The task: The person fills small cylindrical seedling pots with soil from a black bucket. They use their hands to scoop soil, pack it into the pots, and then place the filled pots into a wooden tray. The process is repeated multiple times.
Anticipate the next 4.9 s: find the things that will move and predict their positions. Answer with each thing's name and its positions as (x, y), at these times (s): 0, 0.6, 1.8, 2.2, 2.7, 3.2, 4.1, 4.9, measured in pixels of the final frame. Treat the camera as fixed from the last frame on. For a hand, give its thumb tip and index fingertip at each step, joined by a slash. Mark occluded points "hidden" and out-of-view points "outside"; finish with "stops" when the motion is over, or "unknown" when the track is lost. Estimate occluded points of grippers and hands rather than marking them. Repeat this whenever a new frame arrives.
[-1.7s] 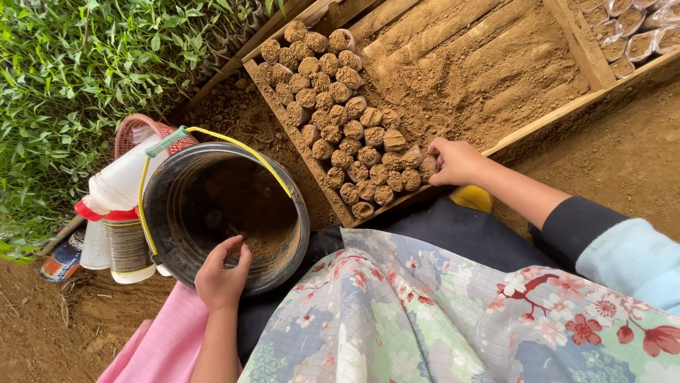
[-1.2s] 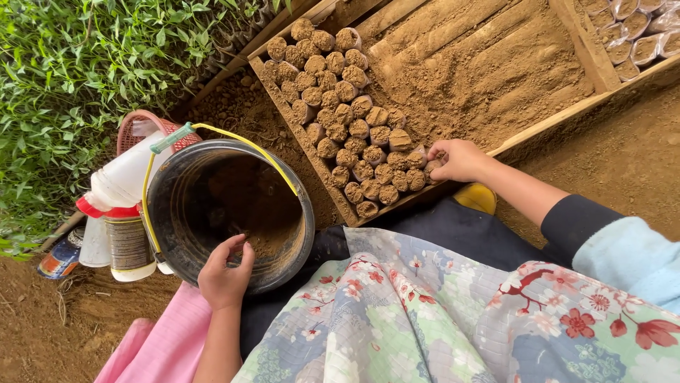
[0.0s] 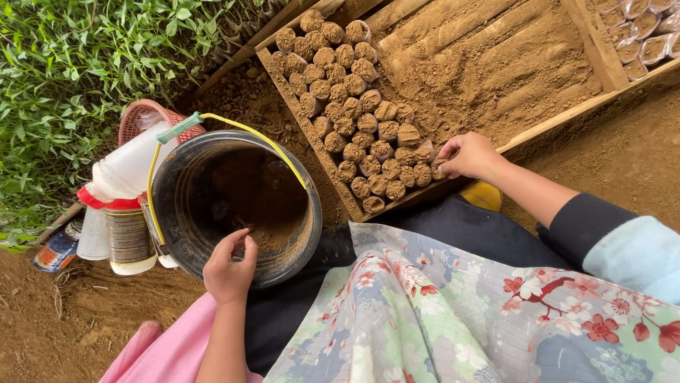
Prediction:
soil-filled seedling pot: (440, 168) (442, 167) (380, 214) stops
small plastic seedling pot sleeve: hidden hidden (283, 201) (268, 233) (263, 232) (262, 236) (255, 239) (252, 235)
left hand: (245, 238)/(246, 231) (246, 238)/(248, 232) (233, 254)/(220, 238) (247, 247)/(242, 235) (258, 238)/(254, 235) (250, 239)/(246, 237) (257, 239)/(254, 238) (251, 250)/(227, 233)
right hand: (443, 174)/(441, 159) (453, 158)/(444, 157) (294, 199)/(276, 185) (285, 229)/(271, 211) (276, 238)/(258, 218) (284, 223)/(269, 209) (241, 240)/(254, 241) (269, 227)/(270, 228)

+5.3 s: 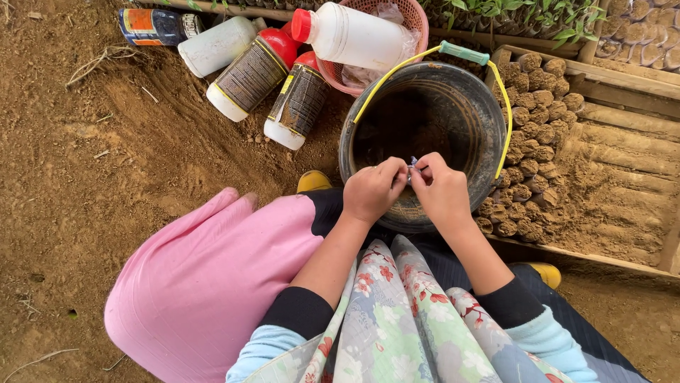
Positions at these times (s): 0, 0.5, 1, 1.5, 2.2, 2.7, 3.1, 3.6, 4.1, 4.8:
small plastic seedling pot sleeve: (411, 170) (399, 157) (400, 168) (404, 169) (407, 173) (403, 170) (404, 164) (402, 171) (406, 171) (408, 174)
left hand: (400, 173)/(400, 170) (388, 161)/(399, 147) (390, 169)/(398, 159) (392, 174)/(398, 161) stops
right hand: (412, 174)/(419, 171) (422, 160)/(413, 151) (391, 188)/(391, 178) (411, 183)/(414, 165) (409, 186)/(407, 166) (413, 174)/(416, 159) (411, 174)/(413, 173) (405, 181)/(408, 173) (416, 187)/(417, 169) (407, 185)/(405, 163)

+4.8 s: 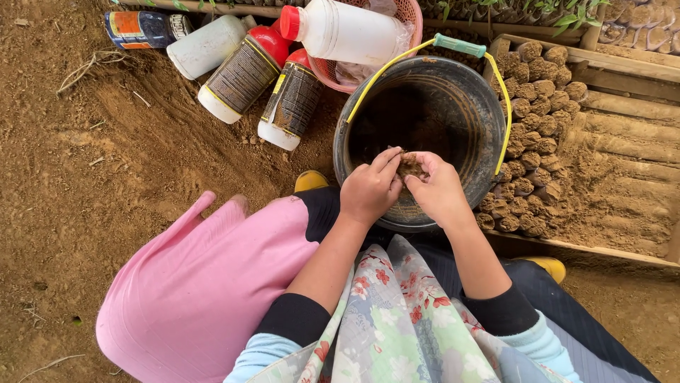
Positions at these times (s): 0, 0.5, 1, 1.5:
left hand: (391, 174)/(398, 152) (387, 172)/(398, 154) (387, 178)/(404, 145) (402, 183)/(402, 163)
right hand: (404, 180)/(402, 158) (399, 169)/(406, 153) (414, 170)/(410, 153) (414, 183)/(411, 147)

